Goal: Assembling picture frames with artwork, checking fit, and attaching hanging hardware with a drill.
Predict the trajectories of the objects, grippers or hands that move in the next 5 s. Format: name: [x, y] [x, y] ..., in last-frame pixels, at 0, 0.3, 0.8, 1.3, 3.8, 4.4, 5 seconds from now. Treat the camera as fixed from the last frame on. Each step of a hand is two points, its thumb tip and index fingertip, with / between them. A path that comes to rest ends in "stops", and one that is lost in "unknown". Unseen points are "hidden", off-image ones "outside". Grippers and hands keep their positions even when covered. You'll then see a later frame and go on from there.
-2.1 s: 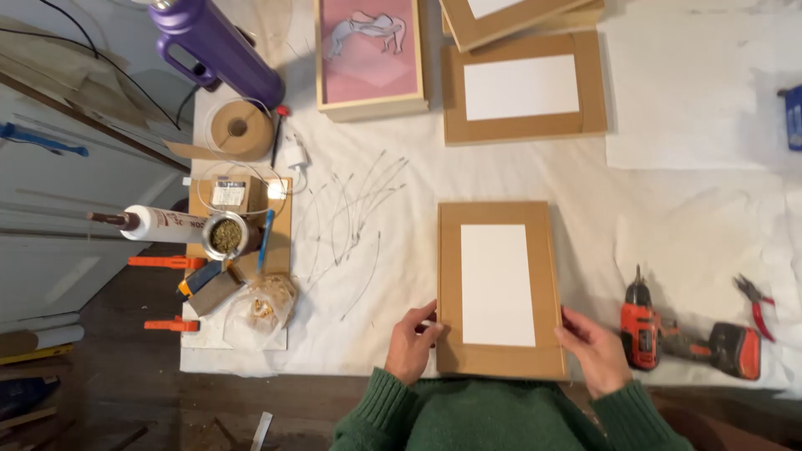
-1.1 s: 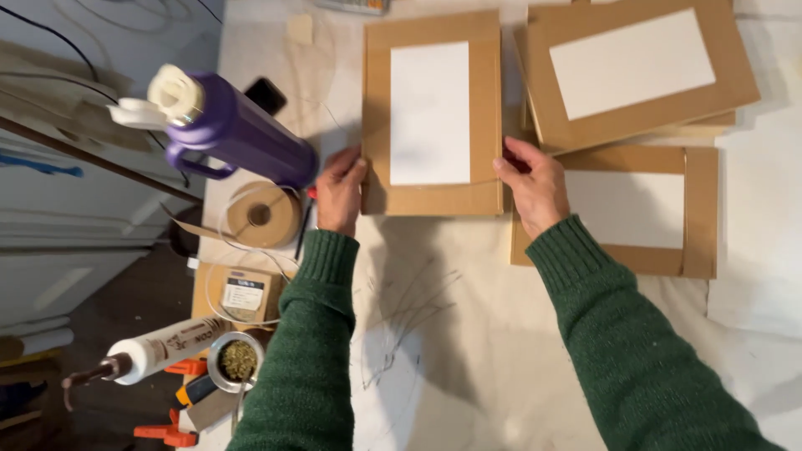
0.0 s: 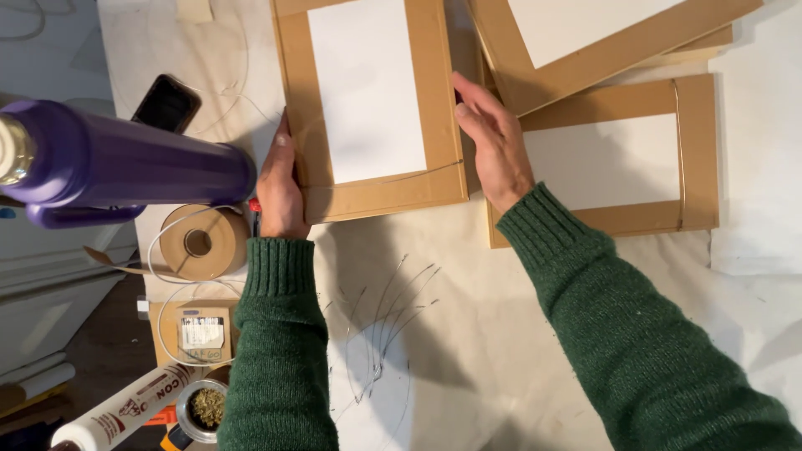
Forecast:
wooden picture frame with brown and white backing: [367, 90] [367, 90] [347, 100] [333, 93] [448, 129] stops
left hand: [281, 134]/[291, 109] [283, 136]/[291, 111] [261, 149]/[275, 122] [248, 153]/[263, 127] [712, 440]/[693, 386] outside outside
right hand: [462, 105]/[456, 75] [461, 101]/[450, 70] [451, 119]/[437, 90] [483, 223]/[464, 206] unknown

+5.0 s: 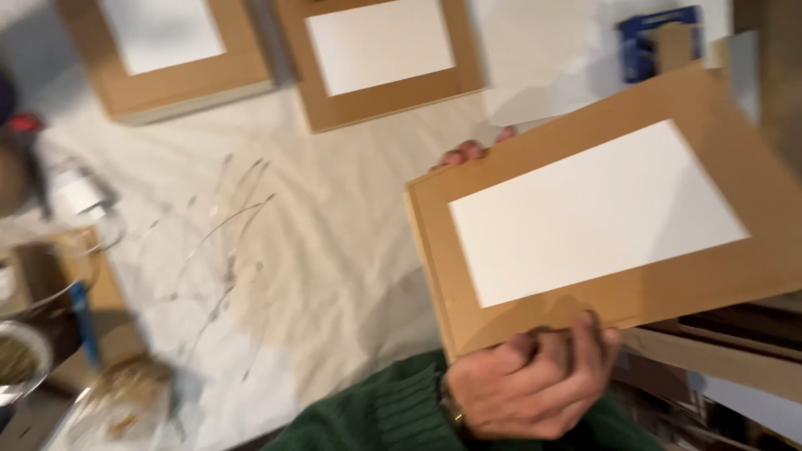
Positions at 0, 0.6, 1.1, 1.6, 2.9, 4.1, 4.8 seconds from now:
wooden frame with purple heart-hands artwork: [589, 213] [446, 263] [407, 285] [446, 275] [526, 193] [548, 118] [454, 57]
wooden frame with pink figure artwork: hidden [360, 261] [333, 272] [459, 196] stops
left hand: [581, 360]/[603, 331] [394, 337]/[369, 292] [365, 338]/[340, 305] [388, 334]/[377, 307] [494, 285]/[489, 244] [462, 105]/[443, 89] [391, 35]/[366, 29]
right hand: [539, 204]/[510, 188] [517, 264]/[502, 250] [470, 287]/[465, 279] [518, 279]/[505, 272] [655, 229]/[617, 199] [659, 62]/[624, 59] outside

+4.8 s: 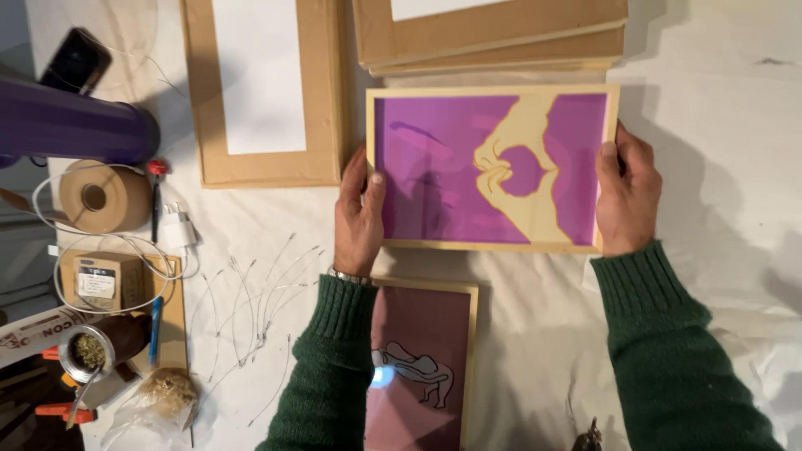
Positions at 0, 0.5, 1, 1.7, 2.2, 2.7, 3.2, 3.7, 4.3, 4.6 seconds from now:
wooden frame with purple heart-hands artwork: [491, 169] [479, 149] [478, 151] [448, 159] stops
wooden frame with pink figure artwork: [416, 373] [416, 373] [416, 373] [416, 373] [370, 384] outside outside outside outside outside
left hand: [379, 175]/[368, 148] [385, 184]/[359, 154] [372, 238]/[362, 205] [311, 320]/[308, 305] [307, 397]/[309, 373] outside outside outside/[332, 435] [342, 450]/[363, 448] outside
right hand: [607, 143]/[606, 122] [606, 159]/[610, 131] [574, 241]/[590, 203] [521, 344]/[528, 320] [448, 390]/[456, 362] outside/[475, 419] outside outside outside outside

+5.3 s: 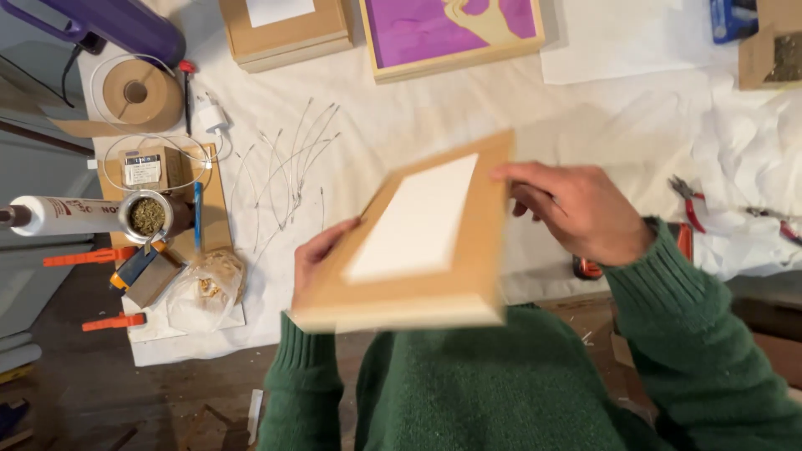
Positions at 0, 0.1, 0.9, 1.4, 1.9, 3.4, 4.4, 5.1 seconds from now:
wooden frame with pink figure artwork: [411, 232] [443, 223] [464, 205] [505, 209] [518, 223] [507, 267] [491, 286] [491, 234]
wooden sanding block: hidden hidden hidden hidden hidden outside [568, 382] [604, 209]
left hand: [346, 242]/[355, 227] [354, 247]/[363, 227] [392, 243]/[376, 231] [455, 244]/[458, 210] [511, 153]/[524, 74] [600, 183]/[583, 175] [552, 156]/[555, 156] [506, 79]/[514, 75]
right hand: [515, 192]/[495, 168] [527, 196]/[509, 176] [547, 191]/[561, 168] [537, 181]/[531, 165] [539, 171]/[519, 156] outside [588, 397]/[571, 380] [639, 204]/[637, 177]

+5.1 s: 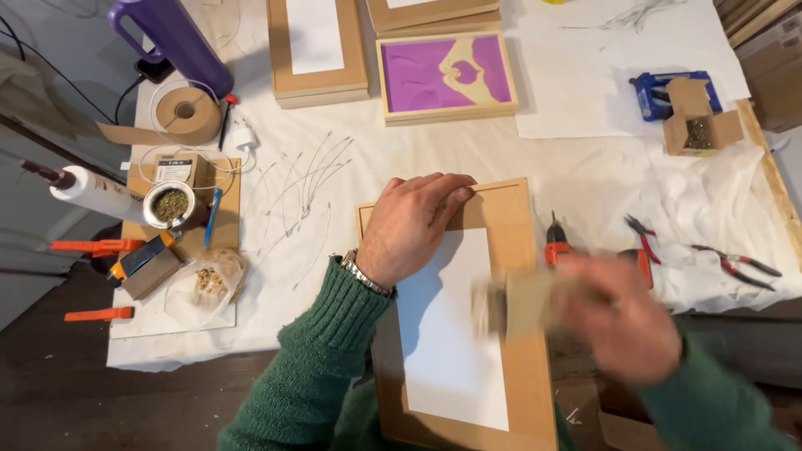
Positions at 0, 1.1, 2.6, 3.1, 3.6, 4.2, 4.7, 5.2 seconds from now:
wooden frame with pink figure artwork: [454, 319] [454, 282] [398, 290] [401, 288] [409, 269] [424, 277] [444, 286] [431, 277]
wooden sanding block: [545, 301] [512, 92] [548, 348] [606, 318] [540, 306] [509, 232] [511, 247] [535, 234]
left hand: [464, 194]/[469, 191] [433, 194]/[436, 178] [344, 208]/[345, 209] [346, 207]/[346, 211] [348, 202]/[348, 203] [335, 276]/[347, 271] [337, 303]/[355, 287] [331, 310]/[335, 286]
right hand: [571, 298]/[567, 275] [538, 97]/[513, 60] [582, 378]/[560, 352] [619, 340]/[608, 304] [566, 333]/[538, 296] [521, 228]/[503, 224] [515, 236]/[499, 250] [537, 235]/[527, 225]

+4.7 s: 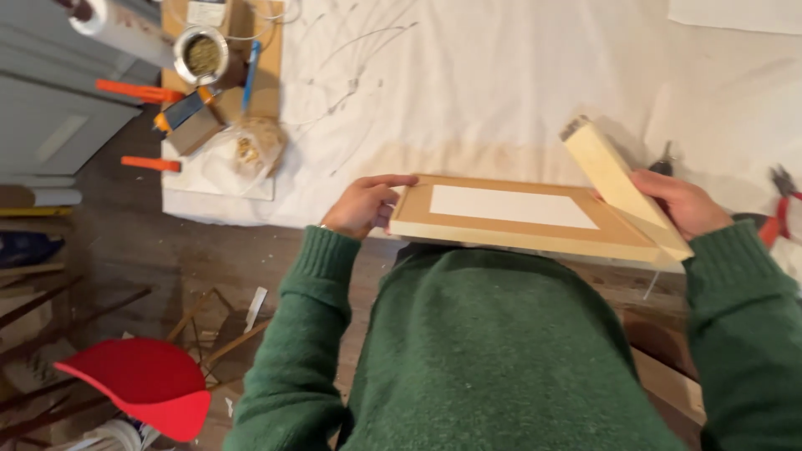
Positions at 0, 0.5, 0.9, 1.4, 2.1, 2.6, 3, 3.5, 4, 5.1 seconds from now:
wooden frame with pink figure artwork: [516, 210] [504, 200] [464, 192] [505, 192] [476, 204] [465, 197] [478, 193] [490, 182] [509, 160] [507, 98]
wooden sanding block: [624, 188] [667, 179] [545, 180] [341, 166] [791, 223] [564, 206] [793, 218] [786, 196] stops
left hand: [391, 196]/[415, 184] [380, 204]/[390, 178] [373, 193]/[386, 172] [369, 200]/[370, 173] [378, 203]/[387, 183] [381, 194]/[391, 174] [380, 199]/[389, 176] [380, 199]/[386, 178] [393, 178]/[401, 170] [391, 242]/[403, 240]
right hand: [636, 176]/[605, 187] [669, 182]/[660, 163] [596, 193]/[576, 161] [369, 183]/[338, 146] [765, 260]/outside [557, 228]/[558, 178] [790, 245]/outside [593, 212]/[598, 170] [626, 125]/[605, 115] [498, 166]/[501, 140]

